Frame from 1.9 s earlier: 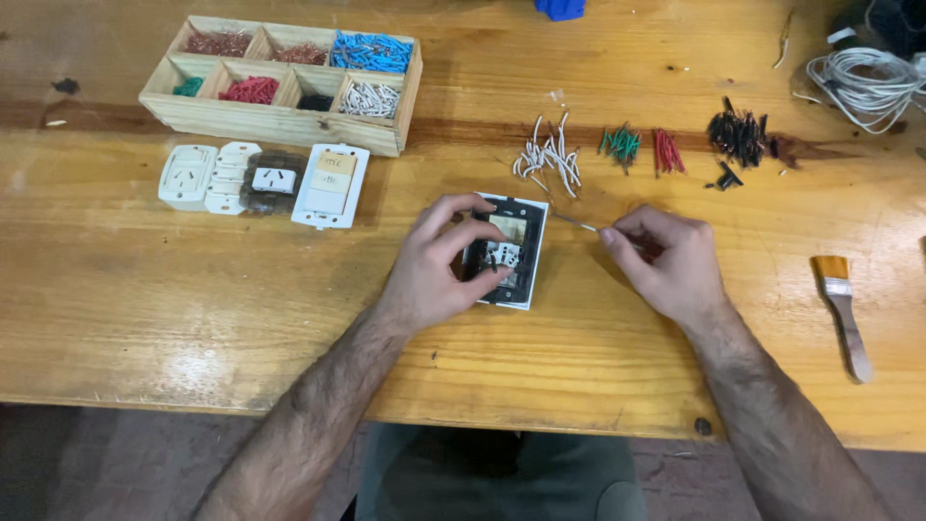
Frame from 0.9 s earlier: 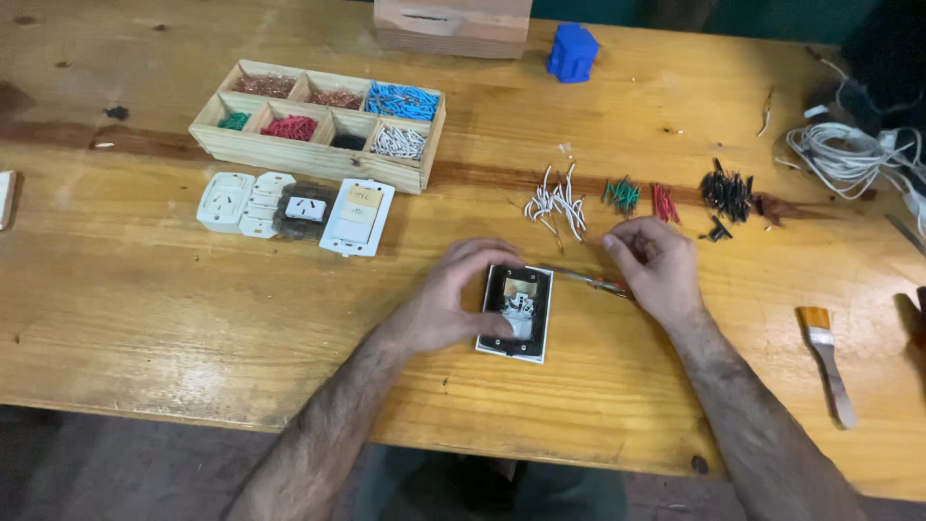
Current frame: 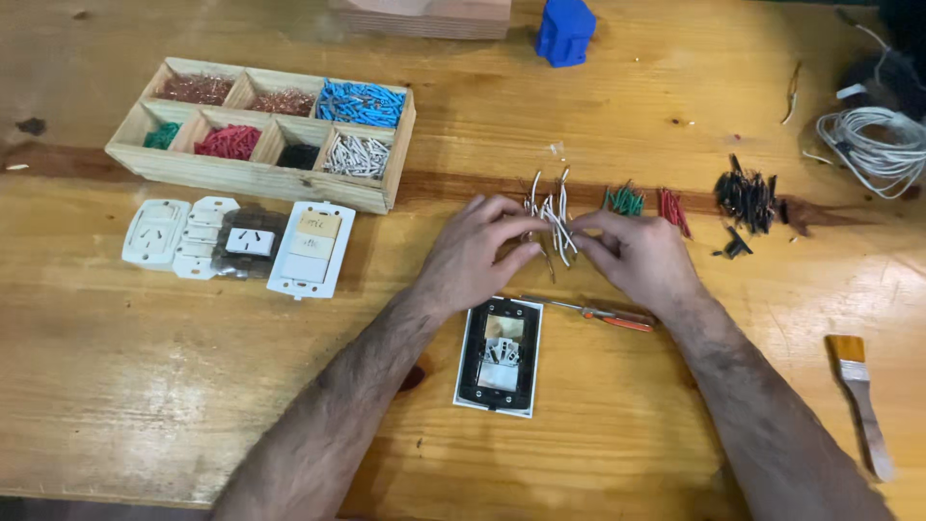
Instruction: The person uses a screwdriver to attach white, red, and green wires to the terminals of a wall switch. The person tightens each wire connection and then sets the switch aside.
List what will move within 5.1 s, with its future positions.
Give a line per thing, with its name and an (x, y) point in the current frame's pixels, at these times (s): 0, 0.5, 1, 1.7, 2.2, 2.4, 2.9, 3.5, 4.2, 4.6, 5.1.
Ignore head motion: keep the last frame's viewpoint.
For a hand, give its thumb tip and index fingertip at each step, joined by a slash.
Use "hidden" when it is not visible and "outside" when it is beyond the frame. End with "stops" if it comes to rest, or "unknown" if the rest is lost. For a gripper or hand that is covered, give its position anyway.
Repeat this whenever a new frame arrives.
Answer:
short white wire: (561, 234) (559, 227) (561, 235) (554, 258) (570, 275) (575, 277) (570, 280) (572, 277) (567, 279) stops
left hand: (538, 247)/(547, 229) (528, 244)/(535, 223) (527, 243)/(537, 221) (535, 260)/(536, 254) (549, 276)/(537, 275) (552, 283)/(543, 281) (549, 293)/(546, 290) (541, 273)/(536, 275) (545, 274)/(532, 277) (539, 271)/(532, 274) (537, 269)/(527, 271)
right hand: (578, 244)/(567, 226) (589, 237)/(591, 235) (594, 243)/(588, 242) (558, 266)/(560, 255) (557, 275)/(559, 271) (564, 278)/(563, 270) (568, 284)/(565, 279) (565, 276)/(563, 279) (558, 280)/(560, 276) (558, 285)/(564, 273) (560, 274)/(561, 276)

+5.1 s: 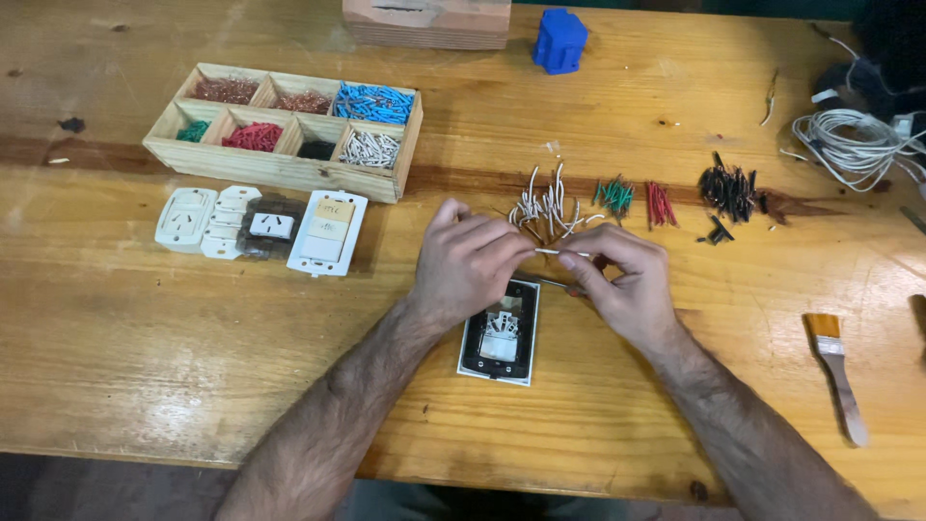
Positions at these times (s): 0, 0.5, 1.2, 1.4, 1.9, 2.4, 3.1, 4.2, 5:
left hand: (537, 245)/(528, 247) (533, 250)/(529, 252) (536, 253)/(533, 254) (536, 254)/(533, 253) (533, 252)/(531, 250) (535, 249)/(533, 249) (534, 248)/(531, 247) (526, 233)/(524, 230) (527, 238)/(522, 219)
right hand: (559, 251)/(559, 253) (558, 252)/(559, 252) (559, 253)/(557, 252) (561, 252)/(558, 252) (554, 264)/(559, 253) (558, 257)/(560, 256) (564, 252)/(560, 250) (571, 247)/(574, 243) (573, 244)/(573, 234)

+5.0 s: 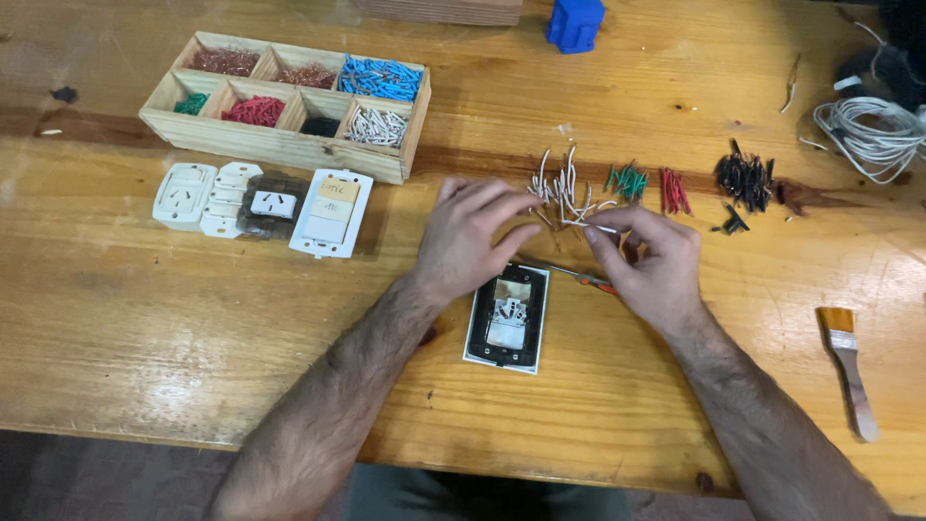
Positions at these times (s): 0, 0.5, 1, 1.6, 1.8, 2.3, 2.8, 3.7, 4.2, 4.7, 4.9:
black and white wall switch: (508, 317) (508, 317) (508, 317) (508, 317) (508, 317) (508, 317) (508, 315) (516, 294) (517, 282) stops
short white wire: (586, 224) (576, 247) (582, 240) (589, 238) (585, 240) (567, 260) (550, 266) (556, 285) (556, 301) stops
left hand: (539, 222)/(534, 203) (548, 242)/(553, 231) (553, 243)/(559, 234) (556, 245)/(559, 233) (554, 242)/(563, 236) (530, 222)/(528, 197) (499, 326)/(507, 293) (506, 316)/(512, 280) (507, 299)/(516, 270) stops
right hand: (587, 229)/(587, 219) (567, 255)/(570, 243) (571, 246)/(569, 238) (579, 244)/(579, 235) (574, 249)/(573, 242) (560, 264)/(563, 251) (547, 273)/(551, 266) (544, 283)/(550, 292) (544, 295)/(548, 303) stops

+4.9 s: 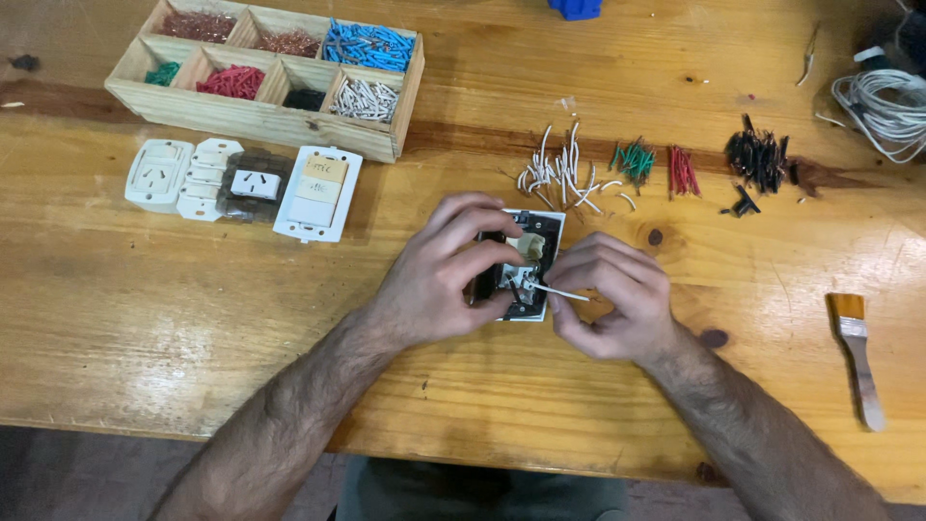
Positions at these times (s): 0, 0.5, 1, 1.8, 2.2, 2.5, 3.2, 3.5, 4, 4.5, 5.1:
black and white wall switch: (521, 266) (522, 267) (524, 272) (522, 279) (513, 270) (489, 257) (483, 258) (483, 260) stops
short white wire: (560, 292) (557, 288) (553, 290) (545, 282) (538, 259) (499, 231) stops
left hand: (513, 284)/(521, 260) (518, 285)/(523, 261) (523, 293)/(529, 265) (521, 295)/(528, 271) (510, 284)/(514, 256) (486, 264)/(489, 236) (480, 260)/(483, 235) (484, 263)/(485, 237) (486, 268)/(489, 241) stops
right hand: (543, 289)/(547, 290) (541, 284)/(546, 288) (539, 286)/(539, 286) (529, 279)/(530, 281) (556, 260)/(557, 250) (579, 254)/(599, 258) (569, 265)/(568, 249) (565, 265)/(564, 249) (560, 267)/(560, 250) (560, 261)/(560, 255) (551, 277)/(562, 261)

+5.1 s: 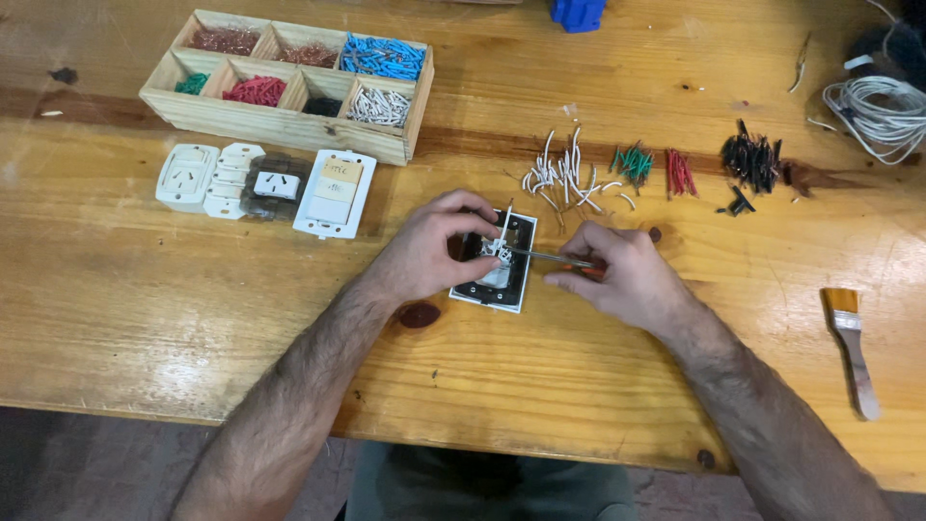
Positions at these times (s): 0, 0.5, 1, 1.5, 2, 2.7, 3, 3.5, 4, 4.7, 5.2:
left hand: (494, 264)/(497, 240) (494, 265)/(499, 241) (495, 264)/(496, 241) (497, 267)/(498, 242) (498, 267)/(497, 244) (499, 267)/(500, 245) (496, 272)/(503, 169) (500, 270)/(523, 195) stops

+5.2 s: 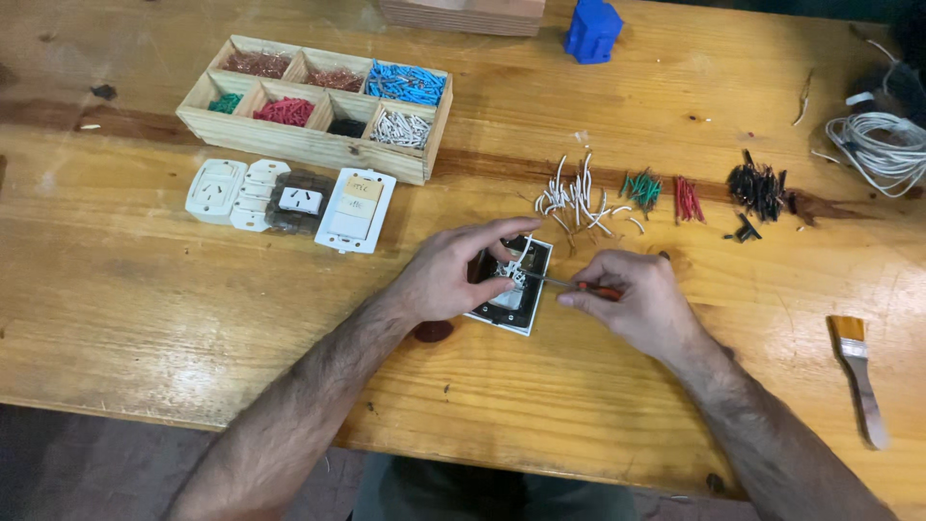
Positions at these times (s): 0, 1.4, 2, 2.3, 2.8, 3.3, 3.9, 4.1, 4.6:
black and white wall switch: (509, 282) (513, 290) (513, 288) (518, 293) (517, 293) (517, 295) (533, 317) (531, 317) (532, 286)
orange-handled screwdriver: (583, 287) (586, 290) (585, 292) (584, 295) (582, 298) (617, 249) (588, 264) stops
short white wire: (524, 250) (524, 250) (524, 250) (524, 250) (524, 250) (524, 250) (557, 281) (555, 283) (547, 268)
left hand: (514, 287)/(540, 222) (510, 291)/(539, 231) (512, 292)/(542, 233) (517, 297)/(546, 234) (514, 295)/(544, 235) (516, 295)/(547, 232) (535, 319)/(564, 244) (534, 320)/(557, 246) (533, 302)/(548, 238)
right hand: (568, 300)/(578, 282) (573, 308)/(584, 277) (566, 301)/(574, 298) (574, 304)/(581, 291) (570, 303)/(575, 312) (585, 270)/(584, 270) (556, 288)/(557, 279) (557, 286)/(558, 278) (575, 276)/(570, 261)

